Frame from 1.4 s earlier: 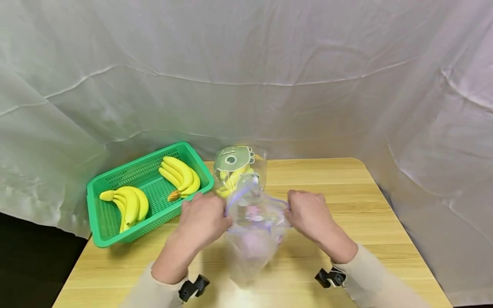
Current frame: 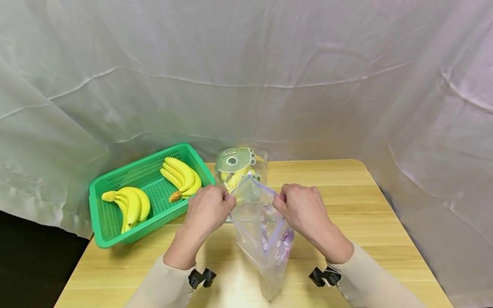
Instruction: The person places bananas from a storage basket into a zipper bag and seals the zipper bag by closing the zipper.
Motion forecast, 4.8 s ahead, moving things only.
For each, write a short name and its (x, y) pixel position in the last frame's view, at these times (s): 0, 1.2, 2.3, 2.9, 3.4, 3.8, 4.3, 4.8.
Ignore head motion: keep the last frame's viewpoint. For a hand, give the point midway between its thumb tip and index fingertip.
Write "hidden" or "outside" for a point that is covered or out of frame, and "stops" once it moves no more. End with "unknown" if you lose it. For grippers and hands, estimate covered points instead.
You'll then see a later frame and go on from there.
banana bunch with yellow stem: (132, 205) (132, 205) (132, 205) (132, 205) (132, 205) (132, 205) (141, 199) (144, 198)
left hand: (226, 204) (220, 211) (220, 200) (180, 188) (178, 193) (155, 192) (131, 193) unknown

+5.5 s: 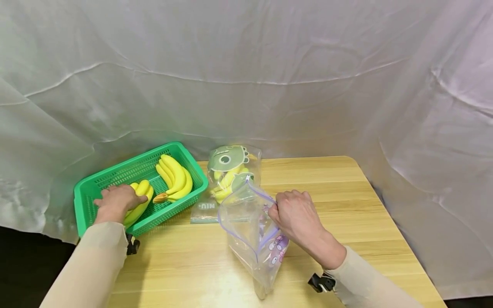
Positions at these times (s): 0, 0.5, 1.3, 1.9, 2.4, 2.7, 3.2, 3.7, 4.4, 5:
clear zipper bag with purple zip: (253, 236) (254, 236) (250, 235) (255, 245) (264, 252) (264, 256) (268, 256) (263, 255) (268, 248) (266, 239)
banana bunch with yellow stem: (136, 201) (138, 181) (175, 182) (226, 219) (245, 237) (245, 235) (248, 239) (246, 232) (257, 231) (267, 227)
left hand: (136, 192) (140, 185) (169, 190) (215, 224) (236, 235) (243, 232) (248, 238) (248, 206) (256, 207) (226, 223)
right hand: (282, 211) (282, 212) (279, 211) (276, 212) (274, 214) (272, 216) (273, 213) (270, 212) (273, 209) (283, 205)

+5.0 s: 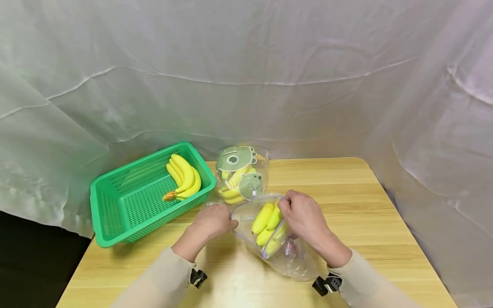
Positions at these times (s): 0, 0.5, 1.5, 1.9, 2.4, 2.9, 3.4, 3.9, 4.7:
clear zipper bag with purple zip: (271, 240) (275, 230) (270, 234) (268, 228) (268, 227) (263, 230) stops
banana bunch with yellow stem: (270, 227) (276, 225) (273, 228) (270, 225) (267, 222) (263, 235) stops
left hand: (232, 222) (253, 209) (249, 201) (238, 206) (236, 216) (235, 206) (237, 195) (234, 187) (192, 176)
right hand: (289, 206) (299, 207) (302, 206) (305, 205) (309, 193) (291, 202) (287, 206) (290, 207) (293, 209)

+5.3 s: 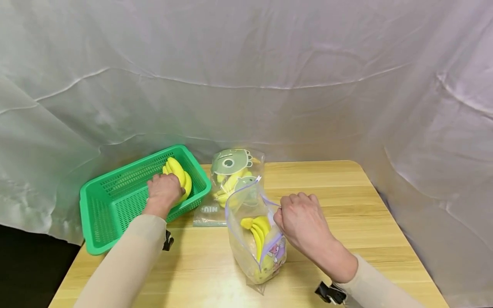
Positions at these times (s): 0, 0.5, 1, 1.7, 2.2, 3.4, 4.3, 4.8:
clear zipper bag with purple zip: (257, 234) (256, 234) (255, 234) (255, 233) (255, 232) (261, 244) (256, 248) (259, 243)
banana bunch with yellow stem: (260, 239) (260, 238) (259, 238) (258, 237) (259, 236) (259, 253) (256, 264) (261, 262)
banana bunch with orange-brown stem: (177, 178) (161, 186) (168, 184) (161, 179) (156, 175) (232, 228) (242, 228) (252, 226)
left hand: (179, 188) (154, 190) (168, 190) (163, 188) (159, 185) (230, 234) (250, 195) (246, 192)
right hand: (288, 213) (288, 214) (287, 214) (288, 214) (289, 212) (284, 212) (277, 216) (280, 211)

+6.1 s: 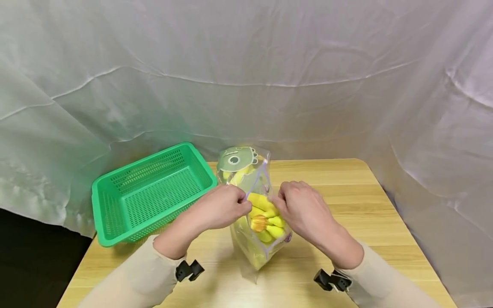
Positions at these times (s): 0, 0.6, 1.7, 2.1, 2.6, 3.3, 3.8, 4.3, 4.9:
banana bunch with yellow stem: (256, 251) (249, 249) (250, 232) (246, 231) (260, 235) (266, 234) (266, 235) (267, 236) (267, 239)
banana bunch with orange-brown stem: (265, 216) (255, 219) (272, 221) (268, 217) (265, 215) (261, 213) (258, 215) (260, 220) (257, 226)
left hand: (243, 208) (230, 213) (249, 181) (238, 181) (224, 194) (222, 206) (226, 204) (227, 211) (230, 211)
right hand: (278, 203) (269, 219) (284, 196) (295, 237) (325, 216) (310, 201) (298, 200) (304, 206) (265, 208)

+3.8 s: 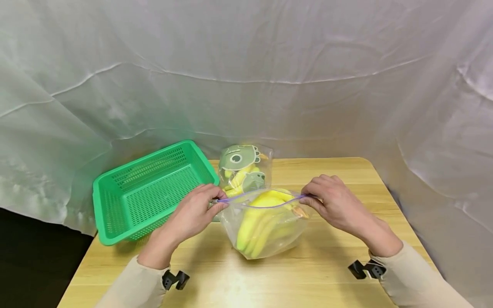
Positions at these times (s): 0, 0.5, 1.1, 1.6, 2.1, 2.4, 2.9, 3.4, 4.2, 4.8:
banana bunch with orange-brown stem: (261, 216) (263, 221) (260, 228) (257, 228) (263, 223) (263, 222) (264, 223) (263, 223) (263, 220) (253, 233)
left hand: (228, 205) (229, 211) (233, 212) (220, 210) (216, 211) (216, 212) (216, 216) (211, 216) (222, 210) (216, 208)
right hand: (302, 201) (308, 207) (268, 209) (264, 208) (230, 210) (225, 211) (222, 212) (228, 213) (234, 211) (245, 207)

